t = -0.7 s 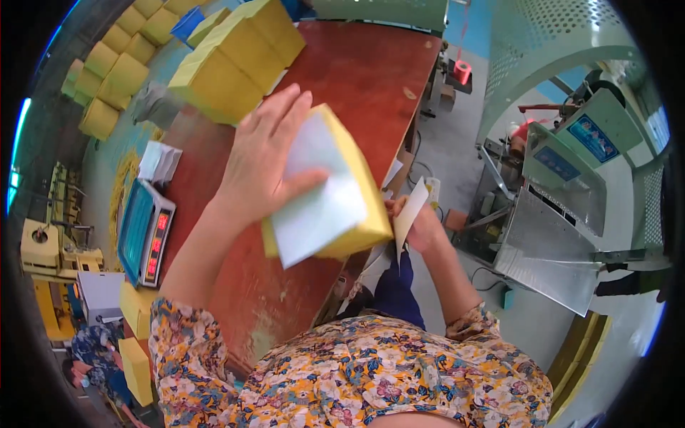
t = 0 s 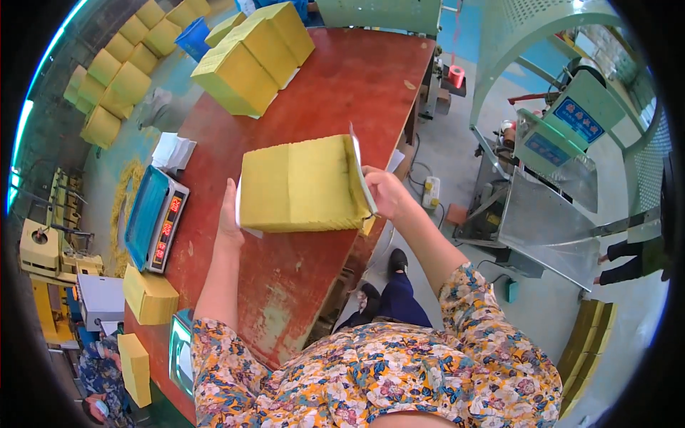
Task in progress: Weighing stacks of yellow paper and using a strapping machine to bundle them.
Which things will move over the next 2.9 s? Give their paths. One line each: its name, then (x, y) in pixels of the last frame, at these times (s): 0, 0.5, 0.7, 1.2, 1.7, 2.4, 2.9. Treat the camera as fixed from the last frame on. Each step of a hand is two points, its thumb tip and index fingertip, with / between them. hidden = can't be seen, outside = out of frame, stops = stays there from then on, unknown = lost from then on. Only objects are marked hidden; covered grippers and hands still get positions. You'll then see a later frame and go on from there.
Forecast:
stack of yellow paper: (303, 185) (362, 224) (471, 251) (570, 245) stops
white paper sheet: (240, 210) (388, 230) (447, 236) (542, 244) (534, 241) hidden hidden
white paper sheet: (362, 173) (412, 222) (509, 271) (593, 250) stops
left hand: (228, 180)/(252, 174) (297, 222)/(317, 209) (418, 234)/(427, 220) (552, 238)/(544, 226) (539, 231)/(537, 230) (540, 230)/(536, 235) (536, 230)/(532, 230)
right hand: (363, 184)/(352, 175) (418, 234)/(409, 210) (509, 271)/(507, 250) (588, 248)/(583, 242) (584, 251)/(580, 241) (595, 259)/(587, 251) (590, 261)/(584, 249)

